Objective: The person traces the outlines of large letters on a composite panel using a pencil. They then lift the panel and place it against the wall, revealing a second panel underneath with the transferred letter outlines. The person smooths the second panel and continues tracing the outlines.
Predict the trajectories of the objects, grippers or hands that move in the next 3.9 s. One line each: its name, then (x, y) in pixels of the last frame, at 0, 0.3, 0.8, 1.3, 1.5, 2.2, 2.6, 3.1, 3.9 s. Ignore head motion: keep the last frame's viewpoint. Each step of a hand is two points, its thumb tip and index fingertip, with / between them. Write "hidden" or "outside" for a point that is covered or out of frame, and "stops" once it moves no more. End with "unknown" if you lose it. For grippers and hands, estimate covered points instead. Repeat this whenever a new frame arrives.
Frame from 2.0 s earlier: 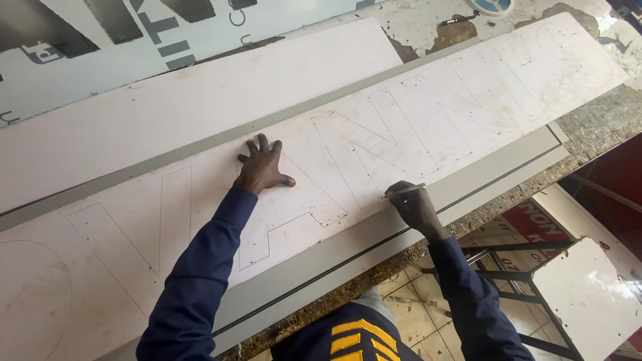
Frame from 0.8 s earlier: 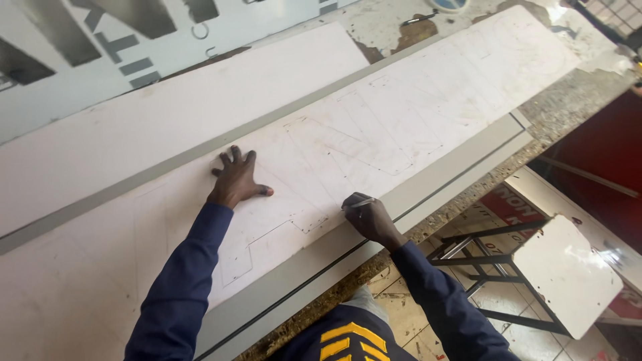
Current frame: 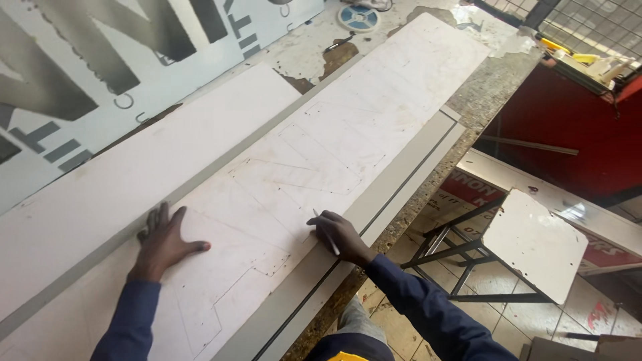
pencil: (327, 234) (325, 225) (319, 230) (309, 242) (296, 254) (288, 257) (197, 321) outside outside
left hand: (211, 245)/(185, 207) (210, 243)/(185, 207) (206, 238)/(180, 203) (207, 243)/(194, 215) (216, 255)/(209, 224) outside/(16, 329) outside/(2, 354) outside/(32, 344) outside
right hand: (316, 232)/(307, 225) (312, 241)/(305, 216) (312, 249)/(297, 222) (303, 258)/(286, 236) (288, 270)/(271, 247) (276, 272)/(265, 247) (188, 347)/(172, 312) outside outside

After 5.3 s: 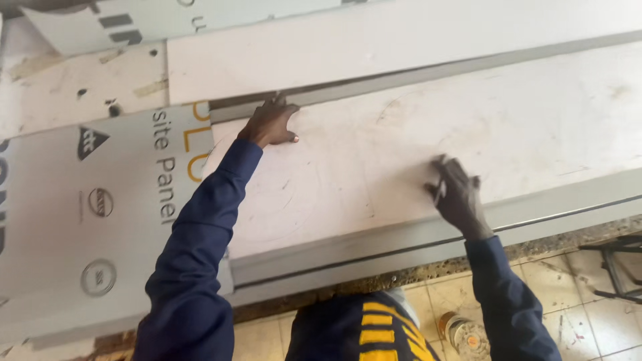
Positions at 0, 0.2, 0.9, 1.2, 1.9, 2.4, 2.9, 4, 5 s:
pencil: (440, 185) (428, 191) (433, 200) (438, 200) (596, 91) (611, 47) (629, 35) outside outside
long white panel with pencilled letters: (592, 120) (592, 120) (592, 120) (592, 120) outside outside outside outside outside
left hand: (299, 141)/(297, 110) (330, 132)/(323, 102) (366, 118)/(350, 96) (370, 118)/(352, 95) (371, 108)/(355, 87) (369, 112)/(355, 84) (356, 108)/(344, 84) (425, 46)/(417, 10) (549, 34)/outside
right hand: (425, 183)/(431, 163) (409, 211)/(413, 168) (416, 226)/(415, 175) (423, 228)/(419, 175) (574, 108)/(590, 70) (589, 67)/(604, 22) (604, 52)/(615, 30) outside outside

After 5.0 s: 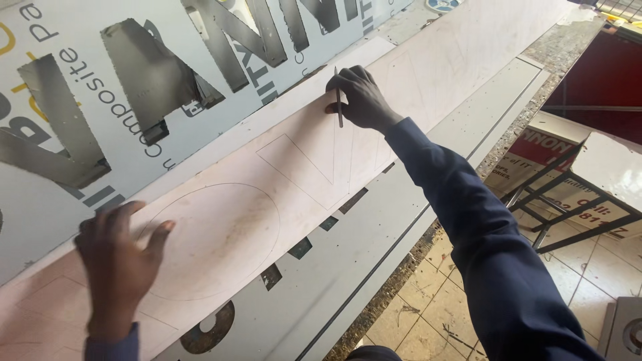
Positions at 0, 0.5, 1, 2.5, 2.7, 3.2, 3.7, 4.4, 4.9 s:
pencil: (339, 99) (370, 96) (449, 58) (472, 45) (484, 36) (483, 31) (374, 76) (322, 31) (252, 13)
long white panel with pencilled letters: (371, 125) (357, 139) (355, 142) (337, 137) (336, 144) (317, 143) (306, 142) (284, 75) (238, 50)
left hand: (172, 223)/(144, 206) (260, 185)/(239, 165) (253, 187)/(235, 190) (226, 181)/(204, 183) (236, 183)/(200, 189) (205, 151)/(186, 155) (328, 113)/(312, 87) (271, 28)/(247, 45) (200, 15)/(176, 32)
right hand: (326, 112)/(328, 93) (359, 110)/(359, 85) (430, 66)/(438, 51) (448, 56)/(452, 41) (457, 51)/(467, 25) (454, 41)/(466, 27) (350, 80)/(357, 64) (296, 28)/(303, 18) (227, 11)/outside

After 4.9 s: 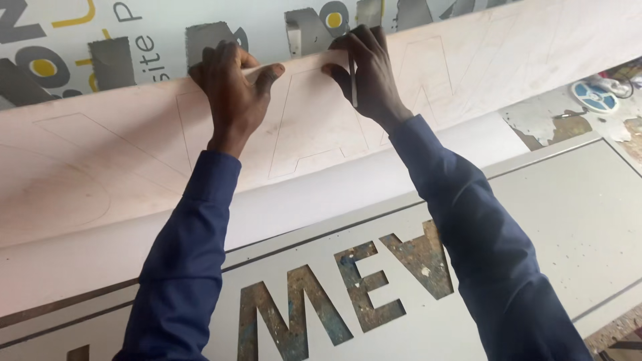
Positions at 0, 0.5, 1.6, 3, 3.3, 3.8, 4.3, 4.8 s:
pencil: (353, 76) (332, 58) (311, 64) (320, 166) (321, 162) (302, 127) (281, 89) (282, 71)
long white panel with pencilled letters: (316, 112) (301, 100) (292, 95) (293, 96) (293, 96) (290, 93) (286, 96) (282, 92)
left hand: (283, 66)/(249, 73) (279, 45)/(250, 49) (258, 66)/(238, 49) (257, 170)/(271, 135) (258, 154)/(268, 131) (250, 78)/(228, 40) (252, 51)/(238, 43) (245, 49)/(234, 40)
right hand: (322, 65)/(332, 51) (313, 49)/(318, 40) (300, 63)/(298, 32) (306, 169)/(310, 150) (305, 166)/(311, 146) (290, 135)/(291, 111) (282, 110)/(267, 64) (280, 94)/(271, 47)

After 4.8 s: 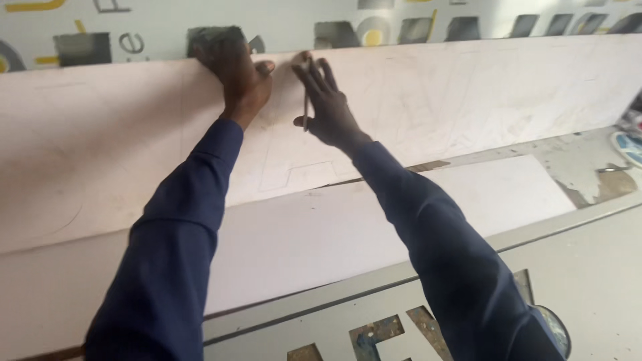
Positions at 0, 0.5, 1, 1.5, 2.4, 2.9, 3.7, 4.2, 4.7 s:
pencil: (305, 96) (328, 194) (332, 200) (345, 231) (363, 292) (382, 313) outside (477, 322) outside
long white panel with pencilled letters: (301, 120) (310, 122) stops
blank white panel: (256, 251) (256, 251) (260, 250) (264, 275) (267, 318) (302, 273) (380, 334) outside hidden
left hand: (261, 65)/(248, 52) (251, 97)/(229, 62) (204, 44)/(182, 50) (299, 237)/(289, 212) (317, 231)/(289, 222) (344, 171)/(313, 161) (400, 250)/(405, 240) (328, 325)/(348, 303) outside
right hand: (298, 123)/(294, 66) (320, 193)/(322, 185) (321, 195)/(332, 190) (336, 227)/(334, 216) (347, 280)/(351, 279) (368, 292)/(364, 284) (446, 325)/(452, 312) (463, 299)/(455, 292) outside/(498, 337)

